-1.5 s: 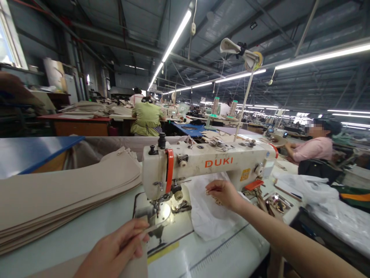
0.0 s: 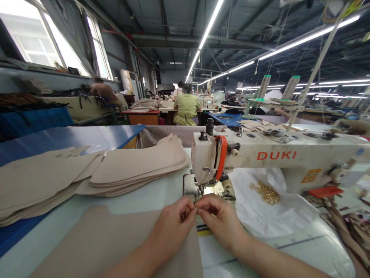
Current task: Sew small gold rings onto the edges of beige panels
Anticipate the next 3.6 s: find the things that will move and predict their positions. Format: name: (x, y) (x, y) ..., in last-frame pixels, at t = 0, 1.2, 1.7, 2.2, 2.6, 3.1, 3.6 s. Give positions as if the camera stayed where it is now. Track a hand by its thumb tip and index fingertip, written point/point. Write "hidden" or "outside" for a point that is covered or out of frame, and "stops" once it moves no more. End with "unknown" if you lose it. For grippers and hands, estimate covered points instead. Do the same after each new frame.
right hand: (200, 212)/(196, 211) (195, 219)/(198, 214) (201, 214)/(200, 218) (205, 213)/(204, 217) (200, 213)/(201, 206) (200, 212)/(200, 218) (205, 211)/(200, 216)

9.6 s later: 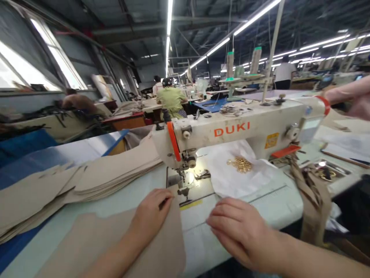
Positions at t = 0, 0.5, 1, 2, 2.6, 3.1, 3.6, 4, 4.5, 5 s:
right hand: (217, 232)/(203, 228) (179, 201)/(180, 204) (181, 213)/(177, 214) (182, 222)/(179, 221) (184, 215)/(182, 216) (183, 212)/(180, 215) (180, 201)/(178, 202) (182, 202)/(179, 202) (192, 222)/(186, 218) (176, 213)/(179, 212)

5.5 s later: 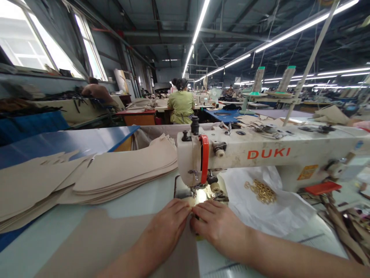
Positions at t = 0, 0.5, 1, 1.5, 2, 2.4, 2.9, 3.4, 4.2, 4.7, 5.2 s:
beige fabric panel: (124, 241) (129, 237) (133, 229) (134, 225) (134, 227) (130, 229) (132, 224) (132, 221) (111, 251) (96, 178) (81, 110)
left hand: (189, 213)/(197, 214) (191, 208)/(199, 208) (193, 202)/(199, 202) (195, 198)/(199, 200) (192, 200)/(197, 199) (187, 212)/(195, 202) (186, 210)/(193, 199) (187, 207)/(193, 197) (174, 236)/(184, 218) unknown
right hand: (195, 230)/(195, 227) (196, 223)/(198, 221) (198, 217)/(198, 214) (198, 213)/(198, 211) (197, 213)/(196, 210) (198, 225)/(197, 222) (197, 222)/(198, 220) (197, 219)/(196, 217) (188, 251)/(188, 247) (190, 257)/(184, 253) (190, 249)/(179, 242)

